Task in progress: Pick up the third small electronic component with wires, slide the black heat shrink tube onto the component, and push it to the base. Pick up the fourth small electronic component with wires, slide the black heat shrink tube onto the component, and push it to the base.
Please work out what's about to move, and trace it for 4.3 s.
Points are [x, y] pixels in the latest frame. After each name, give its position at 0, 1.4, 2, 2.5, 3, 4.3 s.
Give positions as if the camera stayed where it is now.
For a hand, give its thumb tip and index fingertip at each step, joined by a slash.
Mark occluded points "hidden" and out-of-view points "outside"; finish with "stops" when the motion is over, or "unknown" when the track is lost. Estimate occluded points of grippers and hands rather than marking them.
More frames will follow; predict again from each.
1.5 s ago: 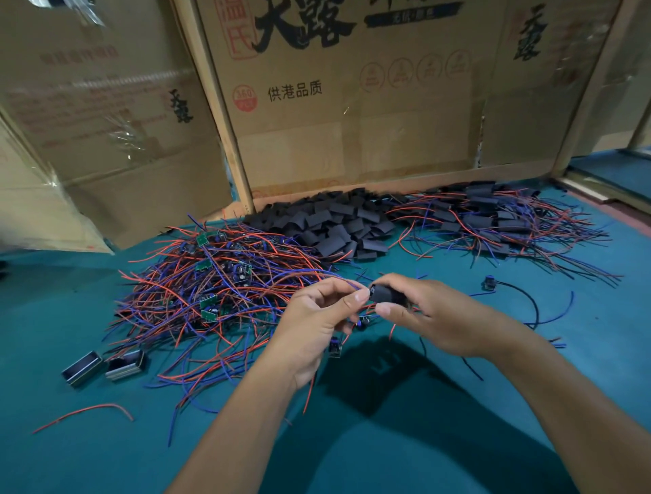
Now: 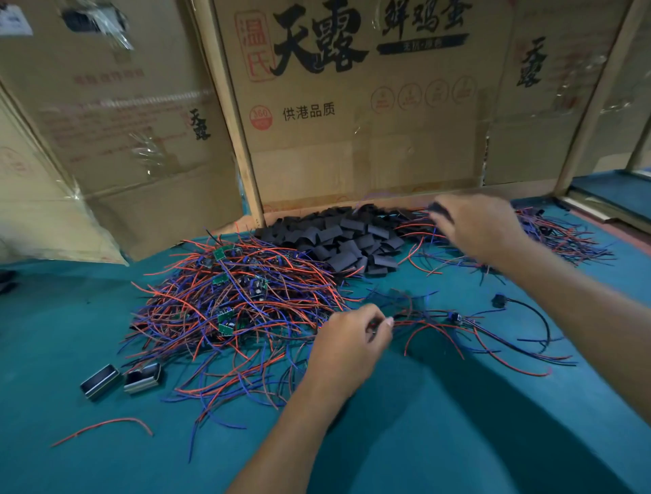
black heat shrink tube: hidden [394, 302] [399, 299] [396, 296] [373, 313] [360, 320]
small circuit board with wires: hidden hidden [194, 237] [259, 275] [247, 272] [274, 276]
left hand: [391, 319]/[381, 332] [235, 242]/[216, 247] [195, 226]/[204, 230] [252, 272]/[266, 264] [236, 266]/[265, 254] [266, 269]/[291, 262]
right hand: [435, 213]/[441, 205] [376, 301]/[377, 273] [379, 301]/[379, 292] [383, 304]/[380, 292] [362, 328]/[359, 305] [345, 338]/[348, 313]

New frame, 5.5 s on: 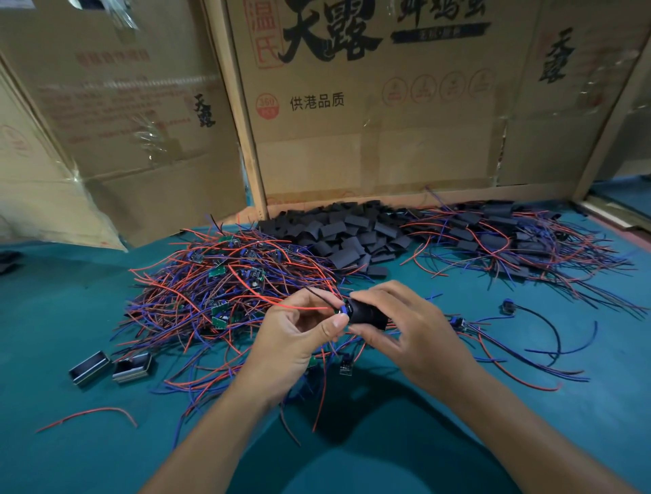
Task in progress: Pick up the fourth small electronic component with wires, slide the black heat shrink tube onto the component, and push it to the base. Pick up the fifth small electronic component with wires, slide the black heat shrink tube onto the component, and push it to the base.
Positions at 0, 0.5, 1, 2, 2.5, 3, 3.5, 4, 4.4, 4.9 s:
black heat shrink tube: [366, 314] [364, 316] [362, 319] [363, 326] [364, 328] [412, 229] hidden hidden hidden hidden
small circuit board with wires: [344, 310] [344, 315] [346, 318] [351, 324] [353, 326] [407, 229] hidden hidden hidden hidden
black heat shrink tube: hidden hidden hidden hidden hidden hidden [377, 265] [383, 290] [371, 289] [383, 280]
small circuit board with wires: hidden hidden hidden hidden hidden hidden hidden hidden [257, 277] [252, 207]
left hand: [348, 317]/[343, 309] [341, 320]/[340, 311] [348, 325]/[342, 319] [349, 330]/[345, 322] [353, 329]/[343, 327] [347, 322]/[338, 337] [348, 320]/[335, 331] [294, 291]/[290, 302] [265, 279]/[267, 272] [261, 185]/[248, 190]
right hand: [354, 324]/[353, 298] [354, 329]/[350, 300] [354, 332]/[349, 304] [359, 336]/[347, 305] [356, 339]/[348, 305] [412, 232]/[406, 224] [369, 276]/[380, 268] [380, 279]/[365, 291] [373, 287]/[358, 293] [386, 276]/[374, 287]

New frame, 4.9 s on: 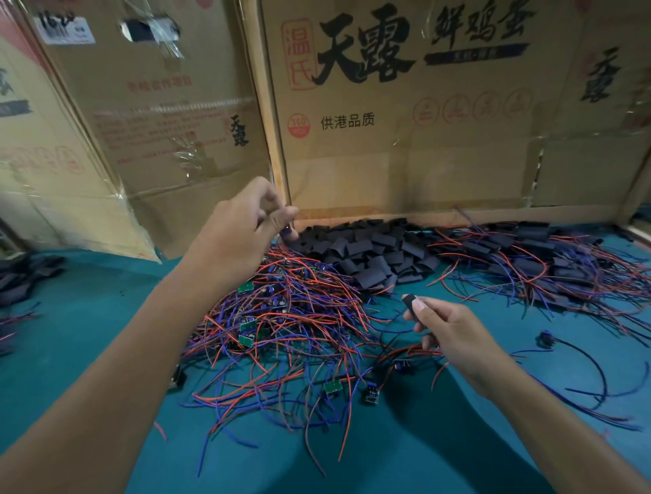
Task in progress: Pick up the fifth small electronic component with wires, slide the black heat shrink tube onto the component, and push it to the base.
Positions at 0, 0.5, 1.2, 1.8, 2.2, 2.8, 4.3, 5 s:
black heat shrink tube: [412, 305] [406, 314] [374, 327] [344, 378] [351, 370] [373, 339] [372, 342] [380, 325]
small circuit board with wires: [286, 230] [289, 295] [273, 296] [254, 292] [257, 300] [232, 299] [318, 321] [321, 321]
left hand: [296, 209]/[283, 214] [303, 292]/[312, 285] [289, 284]/[293, 294] [262, 277]/[284, 286] [314, 295]/[338, 311] [290, 284]/[319, 302] [357, 319]/[378, 310] [323, 304]/[334, 315]
right hand: [415, 301]/[402, 311] [398, 325]/[394, 313] [369, 341]/[361, 313] [335, 389]/[328, 369] [342, 383]/[342, 366] [361, 357]/[365, 341] [354, 345]/[350, 335] [368, 337]/[366, 314]

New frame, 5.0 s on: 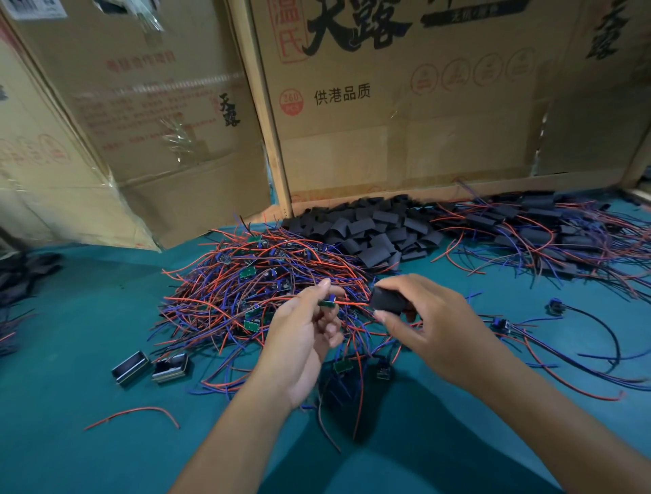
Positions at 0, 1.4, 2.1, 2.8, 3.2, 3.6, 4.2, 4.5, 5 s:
black heat shrink tube: [389, 300] [377, 310] [373, 318] [379, 322] [383, 316] [433, 258] hidden hidden hidden
small circuit board with wires: [328, 300] [360, 304] [360, 315] [369, 318] [375, 313] [425, 255] hidden hidden hidden
black heat shrink tube: hidden hidden hidden hidden hidden hidden hidden [399, 257] [424, 270]
left hand: [329, 283]/[341, 294] [363, 301]/[354, 301] [364, 320]/[354, 306] [346, 306]/[353, 313] [345, 297]/[348, 311] [359, 305]/[355, 324] [378, 326]/[369, 335] [365, 321]/[356, 334] [367, 322]/[358, 333]
right hand: [377, 314]/[374, 291] [366, 328]/[365, 302] [365, 332]/[358, 308] [370, 330]/[364, 307] [375, 324]/[369, 310] [421, 265]/[420, 254] [423, 235]/[429, 236] [392, 263]/[406, 262] [405, 258]/[422, 267]

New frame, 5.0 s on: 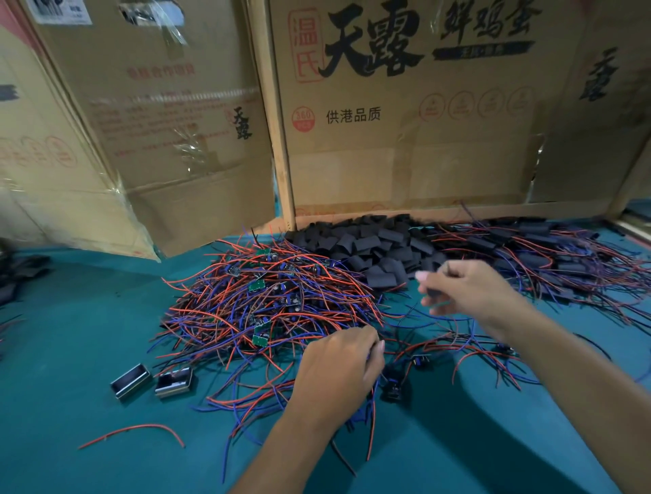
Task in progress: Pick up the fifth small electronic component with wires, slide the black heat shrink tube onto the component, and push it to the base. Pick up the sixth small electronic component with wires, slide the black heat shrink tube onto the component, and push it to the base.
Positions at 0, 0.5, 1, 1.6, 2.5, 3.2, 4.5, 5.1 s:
black heat shrink tube: [435, 290] [420, 331] [419, 333] [421, 332] [424, 328] [399, 355] [395, 363] [394, 366]
small circuit board with wires: hidden hidden hidden [325, 226] [295, 281] [290, 284] stops
left hand: [380, 340]/[370, 351] [304, 300]/[306, 307] [319, 268]/[316, 255] [345, 226]/[329, 223] [290, 271]/[308, 284] [276, 274]/[299, 280] [279, 273]/[303, 277] [275, 270]/[305, 266]
right hand: [417, 278]/[433, 288] [407, 347]/[411, 339] [406, 347]/[411, 340] [409, 346]/[410, 339] [409, 351]/[413, 329] [383, 378]/[389, 356] [384, 387]/[382, 350] [386, 383]/[374, 352]

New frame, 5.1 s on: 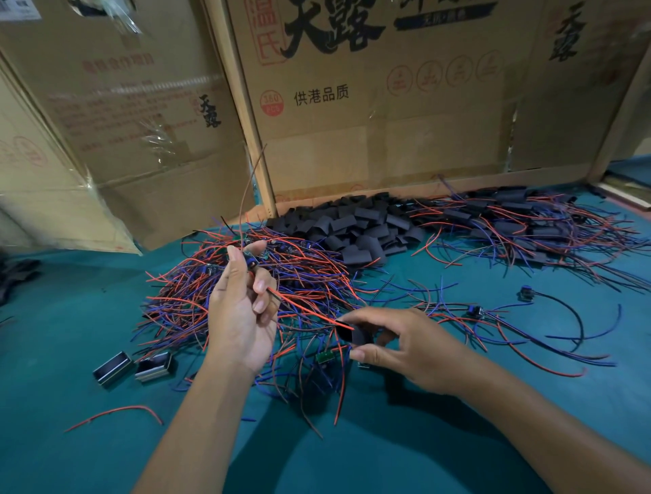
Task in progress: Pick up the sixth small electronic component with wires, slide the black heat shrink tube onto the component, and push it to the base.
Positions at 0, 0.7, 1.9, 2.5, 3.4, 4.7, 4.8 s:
black heat shrink tube: [355, 334] [350, 329] [357, 313] [358, 316] [372, 307] [366, 312] [380, 285]
small circuit board with wires: [247, 261] [246, 257] [233, 259] [279, 265] [355, 298] [358, 309] [372, 285]
left hand: [233, 249]/[265, 244] [231, 247]/[265, 242] [220, 252]/[247, 245] [268, 252]/[293, 249] [350, 290]/[350, 291] [359, 306]/[357, 308] [350, 295]/[355, 299]
right hand: [347, 350]/[337, 322] [359, 335]/[352, 348] [360, 319]/[353, 309] [354, 319]/[342, 314] [357, 316]/[369, 292] [372, 325]/[358, 303] [378, 294]/[373, 281]

